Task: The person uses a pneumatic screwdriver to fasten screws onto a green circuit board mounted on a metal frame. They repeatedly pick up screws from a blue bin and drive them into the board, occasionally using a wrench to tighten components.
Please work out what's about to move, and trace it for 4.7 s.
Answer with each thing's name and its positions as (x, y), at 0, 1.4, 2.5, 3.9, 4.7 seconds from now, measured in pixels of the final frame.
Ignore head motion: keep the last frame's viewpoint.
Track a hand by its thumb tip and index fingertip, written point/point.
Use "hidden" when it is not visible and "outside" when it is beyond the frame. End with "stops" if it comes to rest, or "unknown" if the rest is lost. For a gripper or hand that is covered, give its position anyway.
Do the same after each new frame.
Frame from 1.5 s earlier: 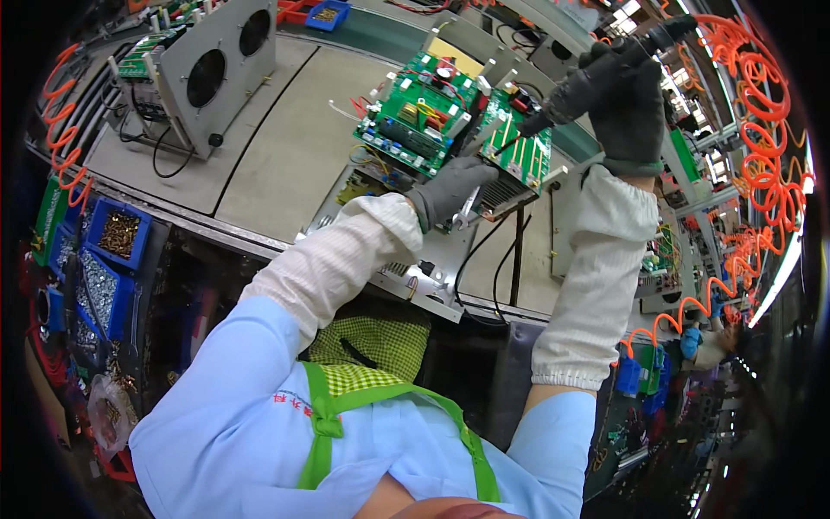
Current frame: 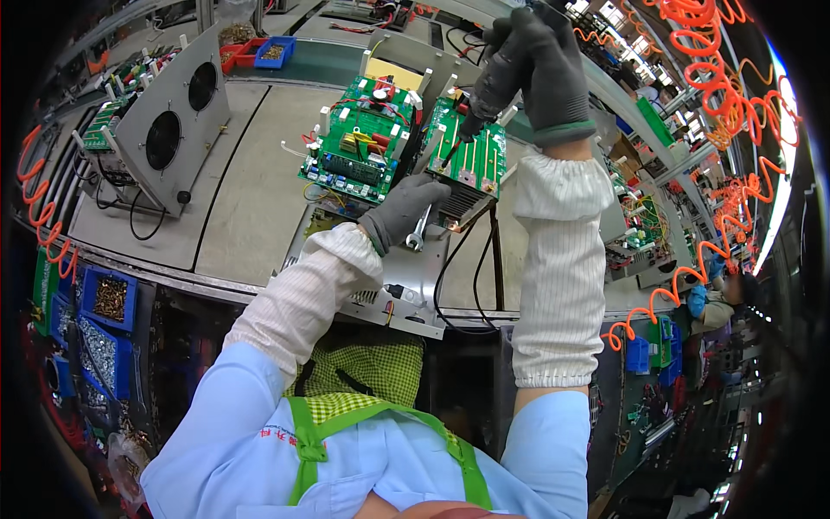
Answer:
black pneumatic screwdriver: (503, 75) (504, 81) (505, 80) (525, 67) (498, 77)
left hand: (445, 190)/(441, 202) (443, 202)/(445, 202) (449, 187)/(445, 202) (428, 172)/(429, 182) (434, 173)/(445, 178)
right hand: (535, 9)/(516, 14) (503, 39)/(492, 49) (503, 40)/(494, 44) (548, 35)/(521, 26) (497, 32)/(503, 37)

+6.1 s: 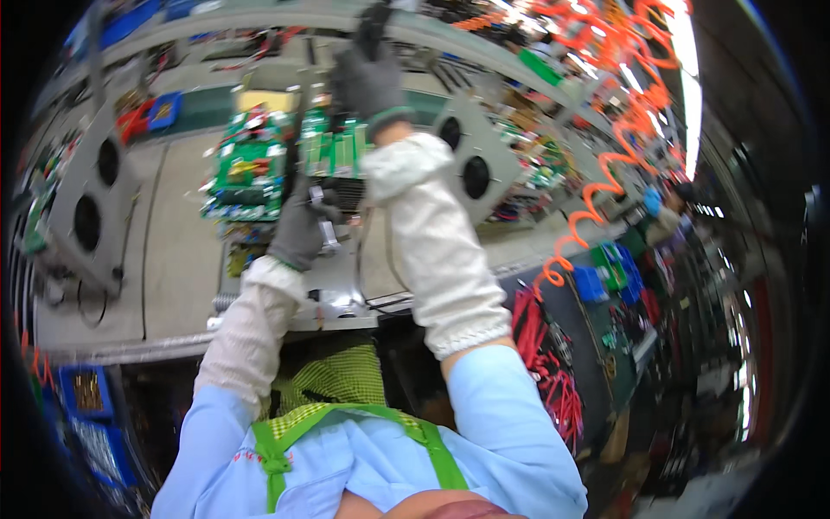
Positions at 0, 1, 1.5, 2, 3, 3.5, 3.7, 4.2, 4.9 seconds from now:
black pneumatic screwdriver: (361, 58) (396, 69) (393, 56) (377, 49) (374, 56) (385, 55) (392, 48) (408, 40) (398, 42)
small silver wrench: (324, 223) (275, 343) hidden hidden (142, 484) (142, 484) (142, 484) (142, 484) hidden
left hand: (301, 170)/(322, 177) (273, 261)/(286, 257) (134, 439)/(121, 431) (135, 448)/(118, 438) (116, 481)/(114, 475) (158, 495)/(151, 484) (159, 494)/(154, 485) (153, 487)/(149, 483) (137, 436)/(131, 427)
right hand: (337, 51)/(346, 50) (373, 52)/(365, 45) (382, 39)/(373, 35) (356, 43)/(349, 44) (361, 36)/(346, 60) (375, 18)/(357, 33) (386, 19)/(369, 31) (418, 41)/(402, 49) (401, 14)/(383, 21)

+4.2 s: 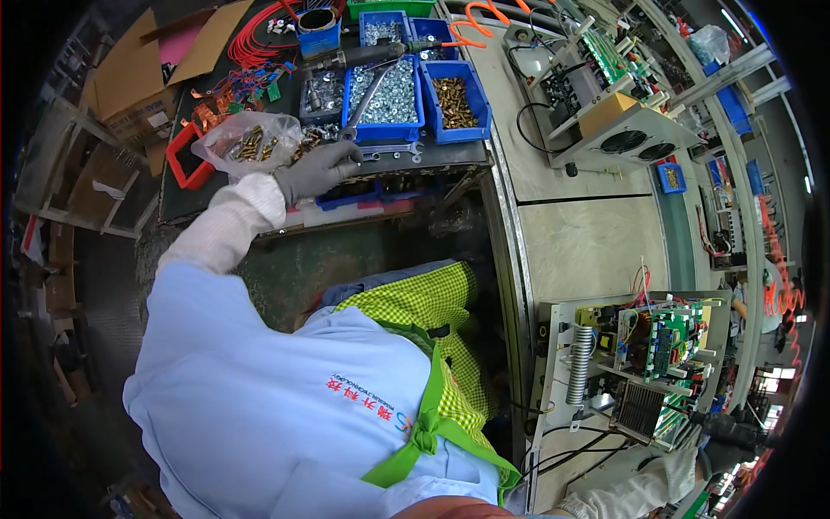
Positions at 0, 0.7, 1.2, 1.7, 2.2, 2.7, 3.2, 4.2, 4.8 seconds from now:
brass screw: hidden hidden hidden (737, 374) hidden hidden hidden hidden (721, 392)
left hand: (357, 168)/(360, 161) (412, 161)/(420, 154) (411, 150)/(423, 142) (720, 384)/(723, 378) (727, 394)/(731, 389) (632, 429)/(648, 443) (636, 420)/(648, 417) (719, 392)/(717, 395) (725, 383)/(726, 387)
right hand: (731, 439)/(727, 427) (751, 422)/(748, 408) (741, 405)/(731, 410) (736, 401)/(746, 397) (732, 411)/(740, 409) (730, 423)/(732, 424) (733, 418)/(738, 419) (733, 410)/(736, 415) (732, 407)/(740, 407)

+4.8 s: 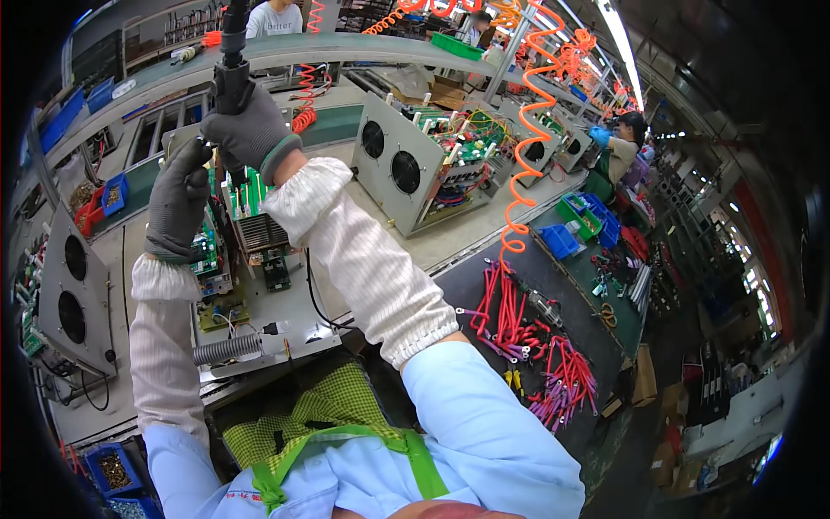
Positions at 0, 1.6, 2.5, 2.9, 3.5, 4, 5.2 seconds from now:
black pneumatic screwdriver: (232, 104) (238, 133) (239, 141) (242, 140) (239, 135) (238, 132) (244, 113)
left hand: (194, 148)/(205, 137) (248, 230)/(259, 234) (243, 222)/(248, 217) (245, 221)/(249, 221) (246, 219)/(254, 216) (247, 219)/(254, 216) (249, 213)/(255, 209)
right hand: (207, 128)/(214, 105) (220, 107)/(227, 119) (220, 97)/(227, 108) (224, 97)/(230, 112) (220, 93)/(224, 104) (221, 92)/(224, 100) (222, 98)/(227, 106)

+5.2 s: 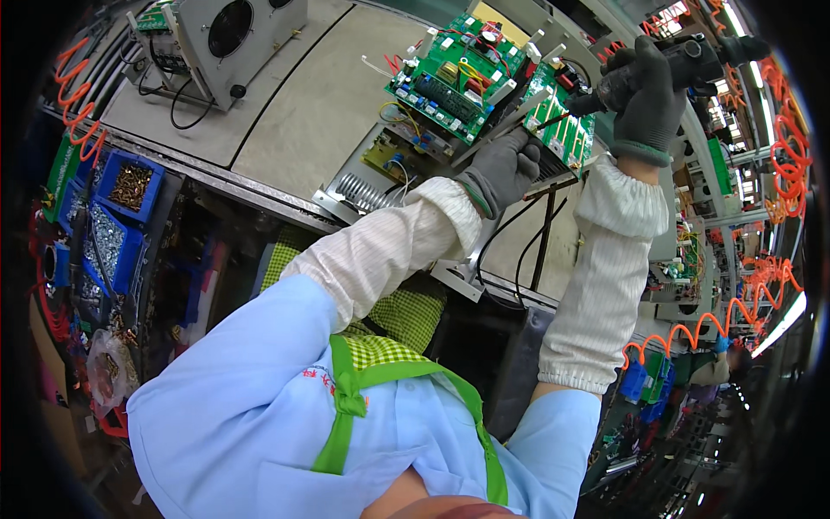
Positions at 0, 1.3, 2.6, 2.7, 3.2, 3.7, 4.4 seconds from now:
black pneumatic screwdriver: (642, 78) (658, 70) (644, 65) (646, 66) (660, 81) (649, 73) (647, 67)
right hand: (643, 45)/(629, 49) (723, 83)/(688, 40) (719, 47)/(656, 23) (733, 63)/(662, 24) (718, 63)/(670, 37) (656, 37)/(639, 40) (650, 34)/(631, 34)

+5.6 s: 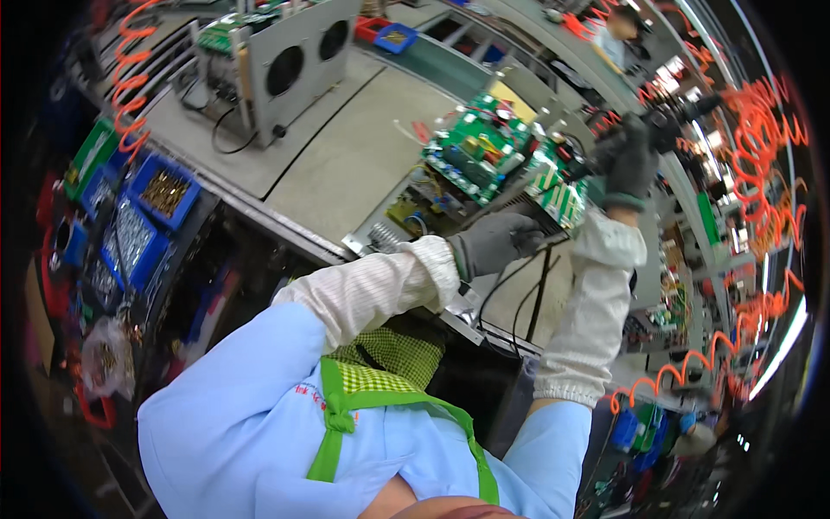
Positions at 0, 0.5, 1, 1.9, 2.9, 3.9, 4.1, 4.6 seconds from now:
black pneumatic screwdriver: (629, 143) (637, 150) (637, 148) (628, 149) (619, 153) (644, 157) (641, 143) (642, 137)
small silver wrench: hidden (143, 307) (193, 300) (322, 282) (511, 245) (373, 228) (233, 236) (167, 275)
left hand: (534, 243)/(541, 236) (268, 240)/(279, 225) (155, 298)/(152, 293) (321, 256)/(325, 261) (531, 218)/(522, 232) (367, 250)/(364, 249) (231, 259)/(227, 254) (163, 297)/(161, 293)

